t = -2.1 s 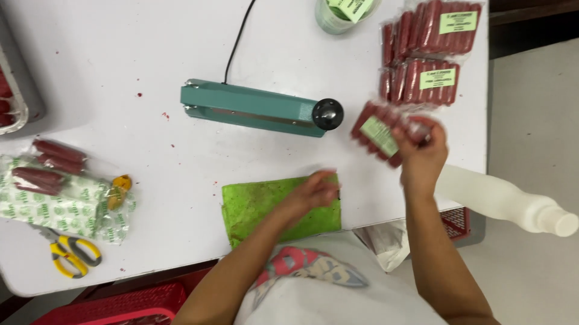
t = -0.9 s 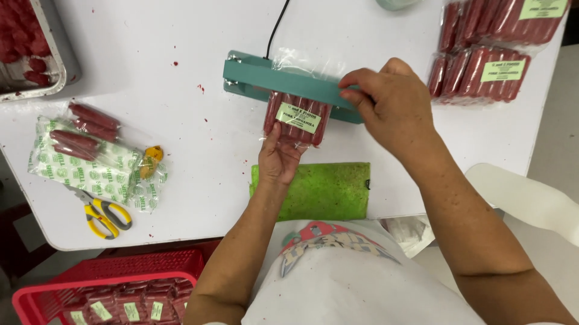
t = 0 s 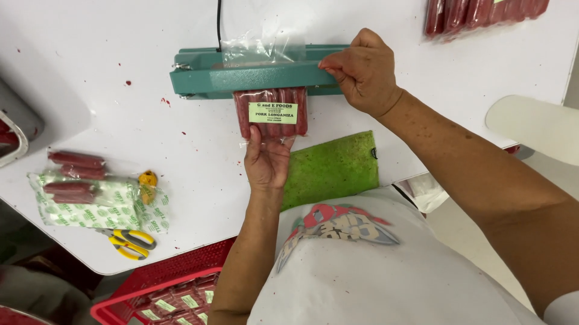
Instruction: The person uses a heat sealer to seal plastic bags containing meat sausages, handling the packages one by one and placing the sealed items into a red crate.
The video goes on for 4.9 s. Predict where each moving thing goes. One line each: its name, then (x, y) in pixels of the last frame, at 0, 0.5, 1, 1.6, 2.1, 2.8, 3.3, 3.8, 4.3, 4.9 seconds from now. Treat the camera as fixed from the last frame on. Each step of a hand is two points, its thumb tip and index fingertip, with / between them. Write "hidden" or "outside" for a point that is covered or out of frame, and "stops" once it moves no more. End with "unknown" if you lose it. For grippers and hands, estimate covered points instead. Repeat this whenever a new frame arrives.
teal heat sealer: (264, 74) (265, 74) (263, 74) (267, 87) (274, 84) (274, 84) (274, 84) (274, 84) (259, 85) (265, 75)
labeled sausage pack: (271, 112) (270, 111) (270, 112) (278, 132) (314, 191) (319, 171) stops
labeled sausage pack: (511, 9) (511, 9) (511, 9) (511, 9) (511, 9) (490, 10) (440, 104) (334, 170) (275, 122) (275, 118)
left hand: (254, 128)/(258, 107) (253, 128)/(257, 109) (255, 132)/(256, 110) (272, 147)/(262, 112) (308, 184)/(307, 164) (347, 164)/(346, 147) (398, 98)/(400, 91) (331, 151)/(332, 133) (265, 122)/(269, 102) (265, 120)/(267, 106)
right hand: (329, 65)/(322, 65) (327, 65)/(322, 64) (327, 66)/(321, 66) (323, 98)/(314, 63) (326, 198)/(325, 157) (494, 21)/outside (429, 123)/(464, 90) (442, 122)/(481, 78) (315, 88)/(309, 74) (333, 64)/(322, 67)

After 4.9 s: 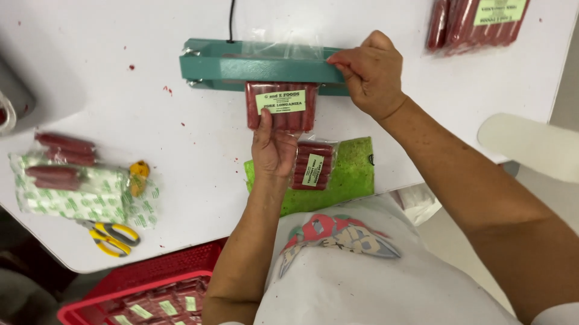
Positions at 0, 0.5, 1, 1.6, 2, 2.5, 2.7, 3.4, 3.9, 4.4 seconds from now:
teal heat sealer: (271, 68) (273, 69) (272, 70) (275, 75) (285, 73) (285, 73) (285, 73) (285, 73) (285, 73) (276, 75)
labeled sausage pack: (281, 106) (281, 104) (280, 104) (286, 118) (312, 195) (319, 172) (325, 171) (320, 176) stops
labeled sausage pack: (490, 20) (490, 20) (490, 20) (490, 20) (490, 20) (490, 20) (492, 14) (387, 165) (332, 154) (317, 137)
left hand: (268, 111)/(270, 99) (266, 112)/(270, 102) (264, 113)/(271, 101) (276, 126)/(267, 96) (302, 188)/(297, 162) (321, 167)/(295, 144) (317, 165)/(284, 139) (355, 150)/(353, 127) (311, 152)/(313, 127) (303, 140)/(303, 113)
right hand: (341, 59)/(330, 62) (337, 59)/(331, 59) (336, 60)/(331, 60) (341, 90)/(329, 58) (315, 215)/(321, 157) (454, 95)/(483, 73) (476, 20)/outside (462, 187)/(407, 141) (390, 160)/(391, 150) (338, 85)/(329, 82)

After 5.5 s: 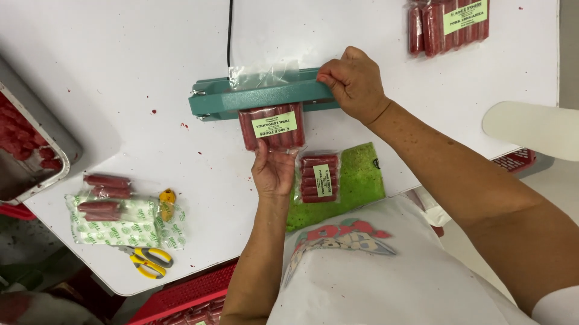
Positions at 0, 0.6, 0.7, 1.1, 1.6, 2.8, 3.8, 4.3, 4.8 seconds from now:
labeled sausage pack: (272, 126) (271, 125) (271, 125) (271, 124) (293, 178) (317, 180) stops
labeled sausage pack: (457, 23) (457, 23) (457, 23) (457, 23) (457, 23) (463, 59) (284, 131) (277, 128) (276, 126)
left hand: (264, 141)/(264, 134) (264, 141)/(262, 138) (265, 141)/(262, 139) (265, 141)/(264, 126) (282, 187)/(275, 156) (361, 172)/(356, 155) (260, 139)/(263, 116) (252, 138)/(258, 121) (260, 136)/(259, 121)
right hand: (320, 75)/(320, 77) (319, 74)/(319, 77) (319, 74)/(320, 78) (320, 75)/(321, 78) (314, 142)/(300, 111) (452, 59)/(478, 48) (288, 111)/(293, 108) (324, 71)/(320, 77) (320, 75)/(318, 79)

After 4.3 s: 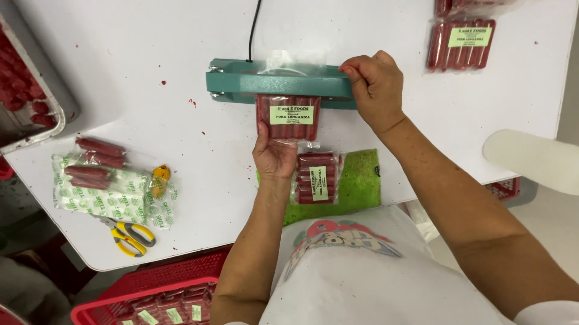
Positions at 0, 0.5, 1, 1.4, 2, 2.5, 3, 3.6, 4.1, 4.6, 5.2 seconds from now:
labeled sausage pack: (289, 116) (286, 115) (285, 115) (285, 114) (297, 151) (309, 204) (322, 181) stops
labeled sausage pack: (461, 45) (461, 45) (461, 45) (461, 45) (461, 45) (461, 45) (461, 44) (393, 173) (314, 148) (285, 116) (284, 114)
left hand: (262, 122)/(269, 107) (270, 122)/(270, 107) (271, 123)/(270, 109) (274, 127)/(273, 115) (288, 162)/(280, 131) (303, 195)/(300, 178) (319, 175)/(293, 155) (370, 172)/(370, 148) (302, 136)/(304, 124) (260, 120)/(265, 103) (264, 118)/(265, 103)
right hand: (349, 64)/(342, 71) (344, 67)/(340, 71) (343, 67)/(340, 71) (342, 67)/(341, 71) (350, 107)/(340, 70) (334, 241)/(326, 194) (458, 54)/(511, 38) (411, 184)/(421, 152) (333, 86)/(334, 82) (352, 65)/(348, 72) (349, 64)/(345, 70)

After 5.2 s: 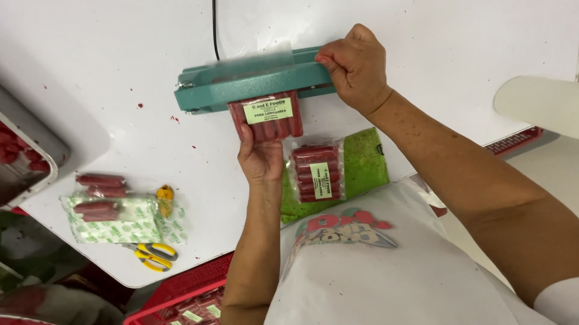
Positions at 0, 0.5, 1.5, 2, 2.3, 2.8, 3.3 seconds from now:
teal heat sealer: (262, 84) (262, 83) (270, 122) (287, 137) stops
labeled sausage pack: (267, 116) (266, 117) (268, 163) (306, 226) (317, 228) (315, 228) (317, 223)
left hand: (246, 127)/(246, 108) (245, 127)/(244, 110) (256, 181)/(256, 150) (287, 236)/(276, 217) (293, 230)/(284, 212) (294, 232)/(285, 210) (302, 230)/(292, 209)
right hand: (320, 55)/(319, 60) (318, 56)/(318, 62) (327, 142)/(319, 93) (345, 222)/(332, 164) (375, 234)/(333, 182) (366, 246)/(335, 196) (364, 233)/(353, 215)

